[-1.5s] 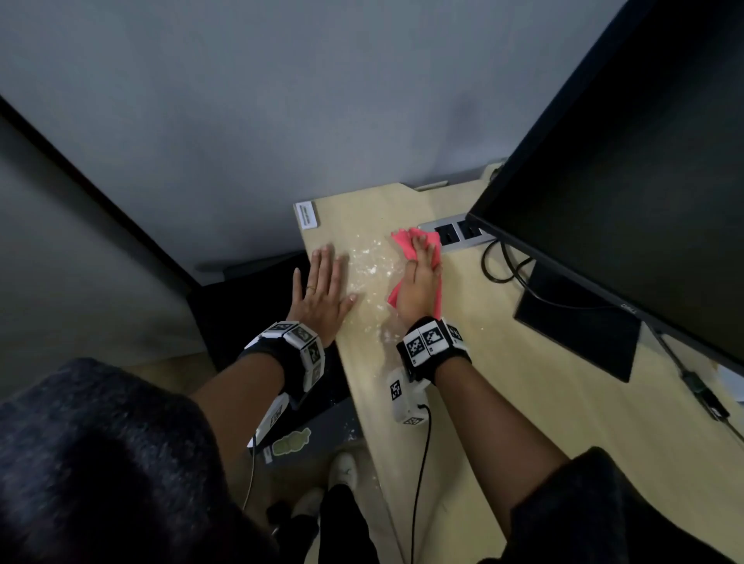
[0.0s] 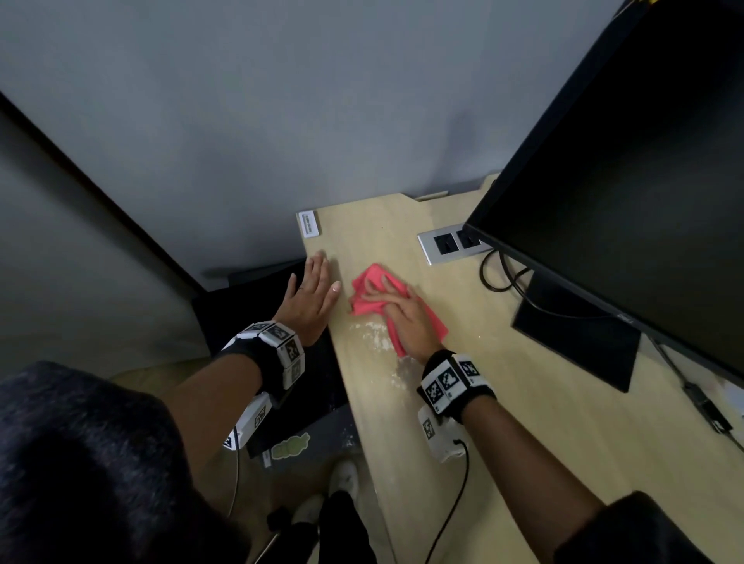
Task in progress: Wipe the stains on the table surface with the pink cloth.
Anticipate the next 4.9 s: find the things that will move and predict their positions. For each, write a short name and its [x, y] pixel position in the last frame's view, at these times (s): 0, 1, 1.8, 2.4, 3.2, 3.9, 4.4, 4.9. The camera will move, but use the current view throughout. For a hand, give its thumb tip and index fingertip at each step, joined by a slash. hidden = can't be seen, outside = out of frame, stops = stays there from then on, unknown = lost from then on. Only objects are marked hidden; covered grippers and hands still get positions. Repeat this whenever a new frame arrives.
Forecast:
pink cloth: [389, 300] [487, 366] [406, 482] [529, 409] [433, 459] [474, 528] [448, 510] outside
left hand: [333, 288]/[326, 259] [359, 322]/[350, 285] [383, 358]/[365, 321] [386, 351]/[374, 328] [388, 352]/[372, 333] [412, 417]/[405, 367] [408, 428]/[414, 387] [417, 441]/[419, 395]
right hand: [385, 299]/[361, 293] [492, 350]/[480, 328] [407, 469]/[379, 463] [544, 384]/[532, 361] [428, 448]/[402, 435] [495, 493]/[466, 491] [446, 482]/[414, 475] outside

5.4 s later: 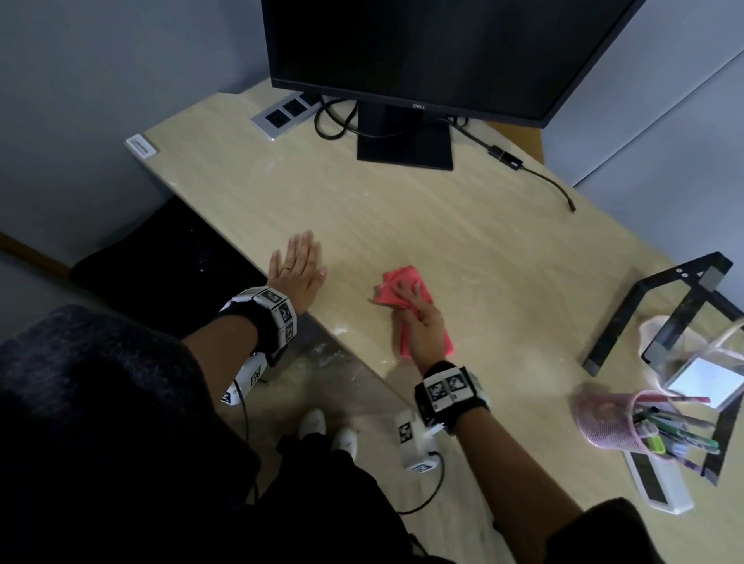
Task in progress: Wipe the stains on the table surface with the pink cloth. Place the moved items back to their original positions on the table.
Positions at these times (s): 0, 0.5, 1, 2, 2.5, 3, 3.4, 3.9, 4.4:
pink cloth: [409, 302] [359, 367] [413, 346] [381, 269] [333, 294] [432, 381] [464, 395] stops
flower-shaped vanity mirror with tray base: [721, 343] [721, 343] [721, 343] [721, 343] [721, 343] [721, 343] [721, 343] [721, 343] outside
left hand: [323, 271]/[314, 242] [322, 271]/[315, 242] [339, 288]/[331, 253] [296, 263]/[286, 257] [296, 264]/[285, 244] [385, 274]/[384, 244] [576, 303]/[557, 318] [683, 350]/[654, 340] [670, 354]/[653, 330]
right hand: [398, 311]/[393, 288] [348, 379]/[331, 377] [396, 357]/[400, 325] [369, 265]/[365, 240] [315, 305]/[298, 295] [431, 400]/[405, 385] [663, 421]/[647, 427] outside outside

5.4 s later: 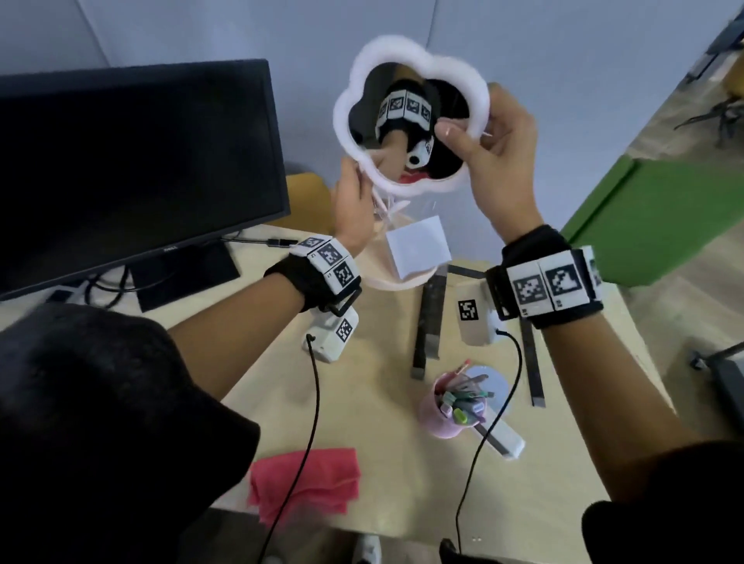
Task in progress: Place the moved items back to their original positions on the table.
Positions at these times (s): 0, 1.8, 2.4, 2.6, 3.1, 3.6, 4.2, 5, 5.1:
flower-shaped vanity mirror with tray base: [405, 151] [59, 312] stops
pink mesh pen holder with pens: [455, 405] [455, 405] [452, 403] [456, 399] [363, 387] [219, 305] [210, 299] stops
left hand: [364, 172]/[378, 163] [133, 331]/[91, 343] [453, 439]/[448, 382] [469, 435]/[455, 380] [372, 409]/[367, 359] [240, 308]/[210, 290] [250, 333]/[206, 319] [415, 403]/[412, 356] [414, 400]/[410, 355]
right hand: [442, 126]/[451, 117] [365, 323]/[363, 335] [480, 368]/[489, 354] [489, 365]/[490, 357] [468, 319]/[467, 312] [400, 307]/[401, 301] [413, 325]/[413, 317] [454, 400]/[494, 370] [454, 402]/[498, 376]

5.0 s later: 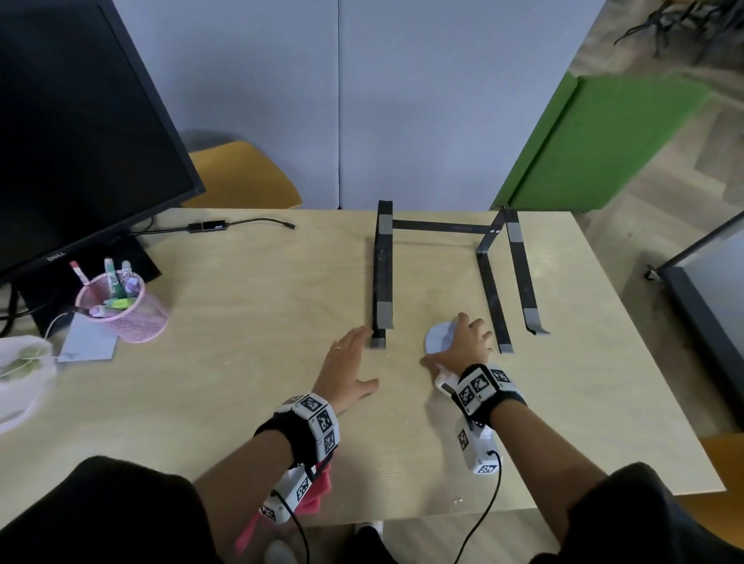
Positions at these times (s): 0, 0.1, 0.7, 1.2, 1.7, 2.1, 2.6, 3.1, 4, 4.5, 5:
round light blue coaster: [443, 341] [444, 342] [385, 243] [262, 303] [164, 372] [162, 378] stops
small white digital clock: [448, 385] [448, 385] [448, 385] [448, 385] [448, 385] [448, 385] [448, 385] [448, 400] [222, 302] stops
left hand: [380, 377]/[370, 327] [379, 373]/[367, 326] [365, 246]/[371, 243] [245, 295]/[238, 298] [152, 372]/[124, 383] [193, 370]/[179, 350] [448, 390]/[452, 363] [437, 398]/[443, 379] [215, 315]/[215, 297] [332, 277]/[330, 254] [395, 284]/[377, 256]
right hand: [422, 363]/[459, 325] [421, 367]/[464, 330] [363, 274]/[400, 216] [292, 321]/[307, 252] [301, 348]/[314, 288] [316, 354]/[325, 298] [438, 372]/[436, 339] [469, 389]/[469, 379] [437, 389]/[457, 389] [460, 345]/[467, 327] [516, 295]/[541, 261]

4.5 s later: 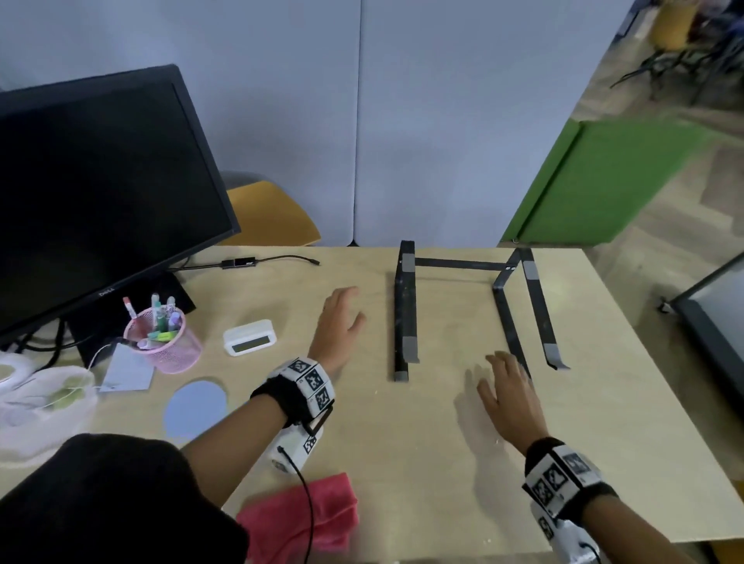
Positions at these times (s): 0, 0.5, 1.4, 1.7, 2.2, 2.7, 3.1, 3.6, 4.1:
pink cloth: [300, 519] [300, 519] [300, 519] [300, 519] [300, 519] [304, 524] [357, 532] [597, 513] [646, 494]
black metal laptop stand: [468, 302] [470, 304] [396, 345] [384, 362] stops
left hand: [360, 313]/[358, 291] [418, 320]/[400, 293] [328, 372]/[307, 335] [315, 392]/[295, 353] [284, 410]/[288, 391] [289, 510]/[287, 496] [357, 513]/[355, 506] [542, 532]/[552, 491] [550, 524]/[549, 474]
right hand: [483, 380]/[488, 362] [535, 331]/[557, 299] [473, 368]/[484, 340] [461, 388]/[472, 359] [429, 413]/[441, 375] [321, 504]/[316, 471] [355, 506]/[359, 505] [608, 494]/[597, 491] [646, 474]/[664, 456]

